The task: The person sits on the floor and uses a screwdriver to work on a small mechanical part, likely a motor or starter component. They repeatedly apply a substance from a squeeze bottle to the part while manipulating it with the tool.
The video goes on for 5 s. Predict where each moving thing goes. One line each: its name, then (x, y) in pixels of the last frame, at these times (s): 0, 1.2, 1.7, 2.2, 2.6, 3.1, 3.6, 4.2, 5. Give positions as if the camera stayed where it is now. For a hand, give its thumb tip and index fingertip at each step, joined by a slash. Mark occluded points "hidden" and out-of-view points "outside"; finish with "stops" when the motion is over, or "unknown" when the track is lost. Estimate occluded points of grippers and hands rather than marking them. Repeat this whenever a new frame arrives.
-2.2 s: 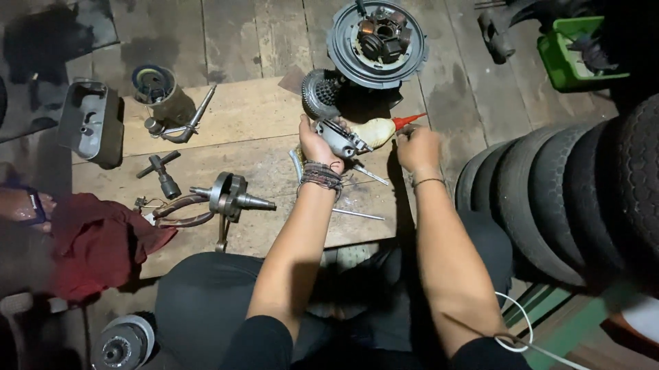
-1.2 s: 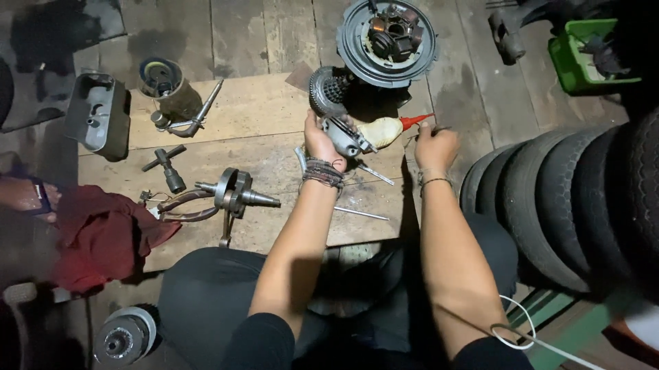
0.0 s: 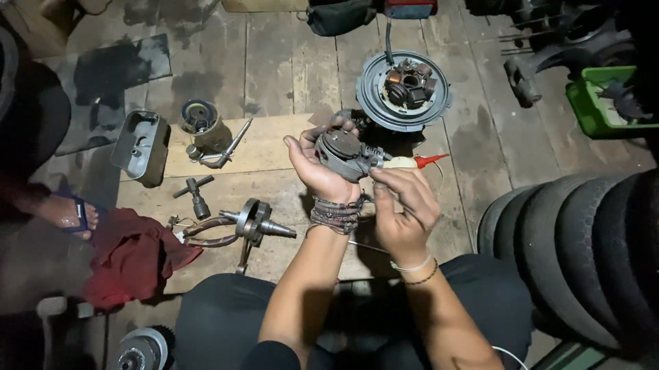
round grey metal engine part: (343, 154) (342, 153) (352, 161) (333, 154) (346, 156) (355, 159) (350, 155) (358, 157) (360, 159)
thin metal screwdriver: (394, 194) (402, 204) (403, 206) (402, 213) (405, 208) (422, 208) (440, 200) (457, 177) (441, 191)
left hand: (286, 139)/(324, 132) (281, 136)/(322, 130) (288, 151)/(329, 138) (265, 154)/(307, 136) (280, 142)/(324, 131) (289, 137)/(336, 132) (284, 135)/(332, 128) (293, 134)/(339, 130) (297, 151)/(341, 139)
right hand: (376, 179)/(370, 173) (389, 188)/(384, 178) (390, 189)/(380, 180) (391, 199)/(383, 189) (393, 191)/(388, 182) (408, 184)/(403, 173) (424, 182)/(420, 167) (459, 165)/(450, 154) (429, 172)/(426, 160)

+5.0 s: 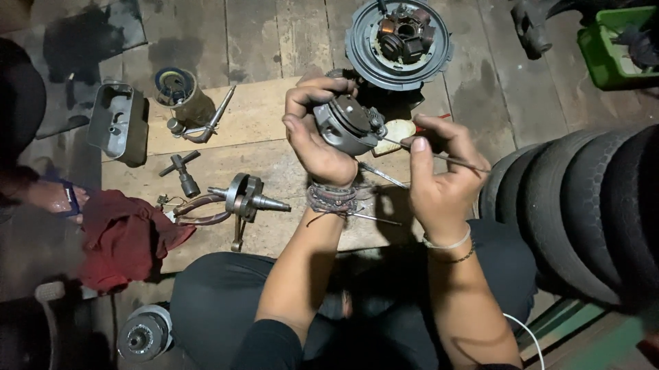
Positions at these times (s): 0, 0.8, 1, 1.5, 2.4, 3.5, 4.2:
round grey metal engine part: (346, 123) (355, 124) (348, 122) (339, 118) (350, 128) (344, 120) (359, 131)
thin metal screwdriver: (438, 155) (423, 145) (442, 134) (462, 128) (402, 190) (414, 181) (397, 185)
left hand: (273, 118)/(324, 101) (309, 95)/(336, 97) (301, 93)/(327, 92) (285, 91)/(316, 90) (288, 123)/(326, 109) (280, 100)/(325, 90) (335, 158)/(347, 117)
right hand: (424, 134)/(421, 120) (418, 138)/(424, 158) (436, 121)/(442, 150) (468, 112)/(449, 118) (380, 158)/(373, 147) (393, 162)/(380, 151) (381, 153)/(374, 145)

